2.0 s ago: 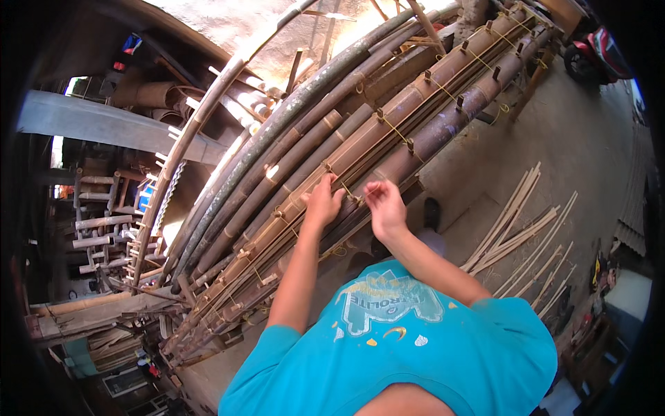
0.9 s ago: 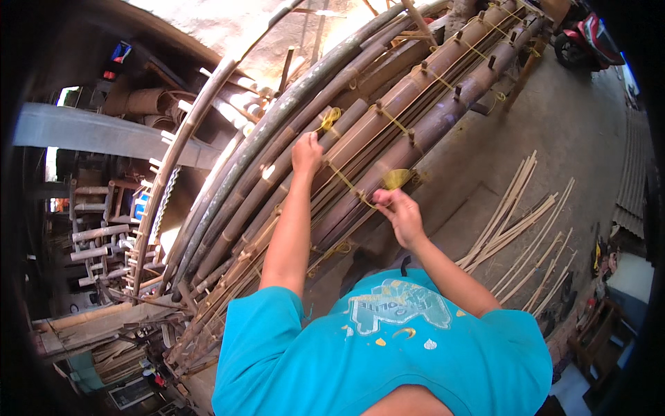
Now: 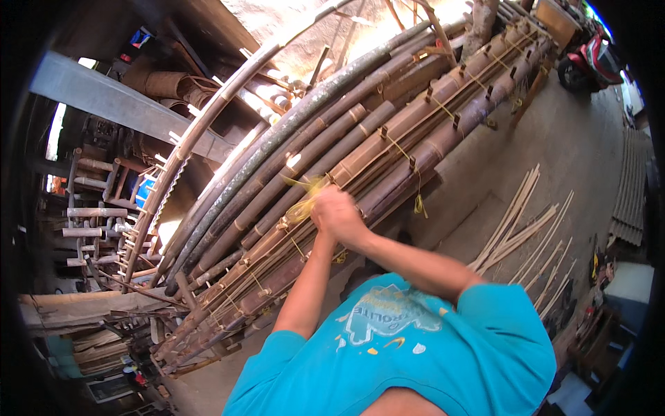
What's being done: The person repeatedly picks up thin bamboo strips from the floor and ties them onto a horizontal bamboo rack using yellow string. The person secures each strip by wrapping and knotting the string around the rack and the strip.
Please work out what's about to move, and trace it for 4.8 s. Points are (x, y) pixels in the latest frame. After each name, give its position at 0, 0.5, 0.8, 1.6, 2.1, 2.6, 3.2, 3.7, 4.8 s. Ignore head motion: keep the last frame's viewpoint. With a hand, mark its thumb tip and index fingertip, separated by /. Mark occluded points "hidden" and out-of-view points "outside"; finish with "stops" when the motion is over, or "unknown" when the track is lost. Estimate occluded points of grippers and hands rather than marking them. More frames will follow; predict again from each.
yellow string: (306, 200) (351, 201) (344, 193) (345, 195) (345, 195) (345, 195) (345, 195) (345, 195) hidden
yellow string: (296, 244) hidden hidden (240, 263) (296, 250) (300, 244) stops
yellow string: hidden hidden hidden hidden (257, 275) (257, 275) (211, 293) (263, 280) (253, 277)
yellow string: hidden hidden hidden hidden hidden hidden (210, 319) (210, 319) (210, 304)
left hand: (343, 195)/(336, 193) (337, 192)/(334, 194) (313, 145)/(317, 148) (299, 236)/(298, 232) (287, 230)/(292, 232) (258, 214)/(261, 218) (262, 267)/(261, 261) (255, 266)/(258, 264) (237, 286)/(241, 282)
right hand: (325, 194)/(323, 207) (358, 247)/(370, 247) (353, 255)/(365, 256) (247, 245)/(257, 245) (303, 287)/(313, 285) (347, 261)/(335, 261) (216, 299)/(227, 294) (266, 321)/(281, 318) (207, 277)/(218, 270)

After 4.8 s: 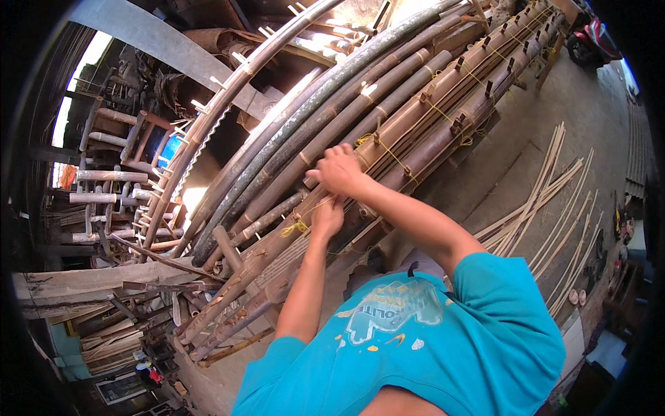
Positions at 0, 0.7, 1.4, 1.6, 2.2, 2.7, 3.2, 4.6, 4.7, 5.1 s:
thin bamboo strip: hidden hidden hidden hidden hidden hidden hidden (598, 106) (600, 84) (547, 30)
yellow string: (312, 213) (342, 202) (344, 197) (344, 197) (344, 197) hidden hidden hidden hidden hidden
yellow string: hidden hidden (269, 252) (253, 266) (310, 236) hidden hidden hidden hidden hidden
left hand: (340, 194)/(341, 193) (310, 159)/(307, 160) (313, 236)/(313, 231) (306, 234)/(307, 227) (282, 206)/(290, 206) (335, 140)/(326, 147) (506, 231)/(506, 226) (519, 174)/(512, 171) (533, 148)/(527, 143) (511, 97)/(508, 107)
right hand: (306, 176)/(318, 171) (366, 252)/(368, 246) (211, 280)/(222, 283) (234, 248)/(245, 243) (318, 283)/(331, 285) (412, 234)/(408, 229) (495, 218)/(491, 220) (588, 154)/(588, 154) (590, 125)/(589, 123) (551, 47)/(543, 44)

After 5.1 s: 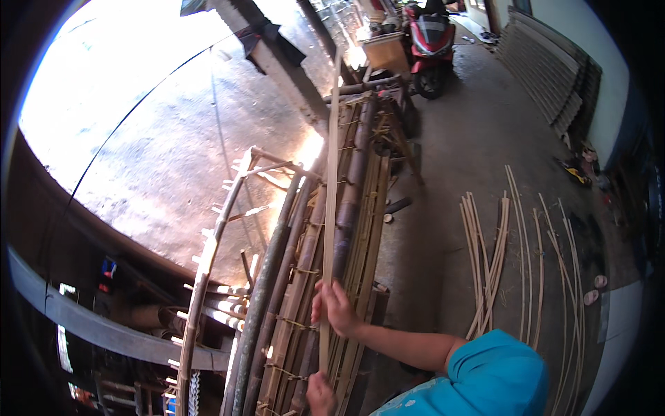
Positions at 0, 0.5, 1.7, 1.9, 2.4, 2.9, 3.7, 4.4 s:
thin bamboo strip: (329, 229) (321, 264) (343, 151) (341, 155) (343, 164) (342, 183) (341, 182) (343, 160)
yellow string: hidden (357, 146) (357, 146) (357, 146) (357, 146) (357, 146) (363, 140) (337, 152)
left hand: (320, 374)/(327, 376) (271, 411)/outside (347, 144)/(344, 147) (349, 140)/(346, 143) (350, 135)/(349, 137) (348, 144)/(348, 146) (354, 136)/(352, 135) (350, 130)/(349, 133)
right hand: (326, 285)/(318, 288) (333, 347)/(335, 351) (413, 154)/(413, 160) (393, 142)/(394, 148) (375, 136)/(377, 142) (375, 139)/(377, 145) (373, 133)/(374, 139) (324, 135)/(327, 141)

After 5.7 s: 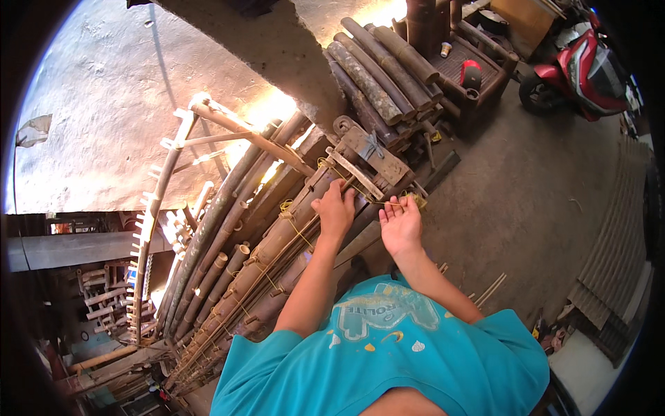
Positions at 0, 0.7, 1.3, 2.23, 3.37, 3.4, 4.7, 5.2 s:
thin bamboo strip: (291, 248) (288, 247) (247, 295) stops
yellow string: (366, 198) (356, 199) (335, 178) stops
yellow string: (270, 279) (270, 279) (270, 284) (269, 292) (273, 254) (271, 257) (262, 273) (262, 273)
left hand: (351, 191)/(346, 185) (346, 182)/(347, 182) (282, 174)/(278, 165) (266, 267)/(270, 264) (247, 231)/(245, 227) (241, 235)/(239, 231) (216, 259)/(223, 257) (233, 318)/(231, 312)
right hand: (408, 198)/(400, 196) (374, 237)/(386, 233) (409, 220)/(401, 213) (277, 323)/(291, 320) (272, 342)/(274, 336) (272, 339)/(274, 334) (260, 337)/(272, 336) (239, 328)/(234, 327)

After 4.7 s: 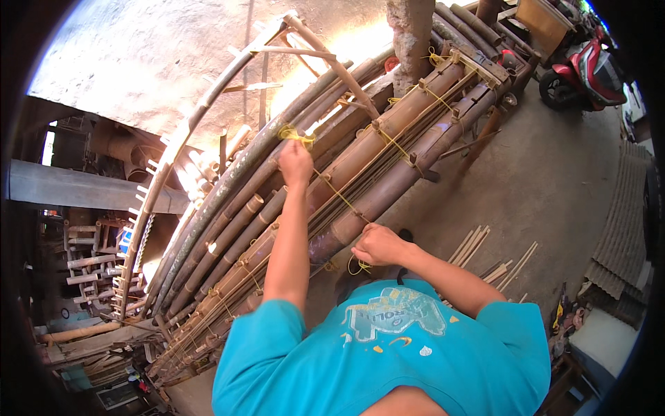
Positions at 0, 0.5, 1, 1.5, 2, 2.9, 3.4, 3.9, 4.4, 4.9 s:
yellow string: hidden (291, 246) (252, 267) (286, 248) stops
yellow string: hidden hidden hidden hidden (200, 302) (251, 278) stops
left hand: (304, 143)/(311, 146) (298, 243)/(293, 236) (286, 234)/(291, 232) (273, 194)/(274, 191) (259, 271)/(252, 264) (242, 224)/(245, 224) (232, 302)/(230, 294) (234, 296)/(231, 291) (229, 296)/(232, 290) (204, 258)/(213, 257)
right hand: (355, 252)/(369, 253) (321, 243)/(310, 244) (257, 252)/(271, 259) (309, 292)/(312, 289) (227, 291)/(225, 295) (271, 303)/(272, 303) (264, 312)/(255, 313) (239, 315)/(234, 318) (207, 287)/(218, 283) (239, 335)/(251, 334)

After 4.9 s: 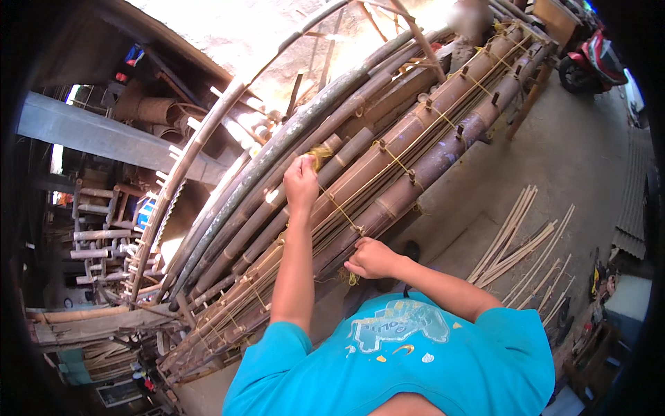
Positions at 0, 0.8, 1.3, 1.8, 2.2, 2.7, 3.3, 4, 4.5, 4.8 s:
yellow string: (276, 267) (253, 285) (297, 267) (290, 263) stops
yellow string: hidden hidden hidden hidden (237, 319) (233, 305) (259, 298) stops
yellow string: hidden hidden hidden hidden (222, 331) (222, 331) (207, 324) (192, 318) (223, 337) (230, 327)
left hand: (307, 158)/(315, 161) (296, 250)/(292, 243) (280, 247)/(285, 245) (262, 225)/(264, 224) (269, 288)/(265, 283) (256, 288)/(262, 286) (251, 248)/(253, 247) (243, 307)/(241, 298) (219, 306)/(226, 305) (225, 273)/(227, 268)
right hand: (348, 268)/(361, 267) (242, 264)/(260, 263) (302, 309)/(315, 307) (279, 331)/(281, 308) (235, 317)/(229, 321) (218, 303)/(225, 305) (284, 334)/(286, 331) (198, 307)/(211, 304) (241, 350)/(252, 349) (260, 344)/(257, 341)

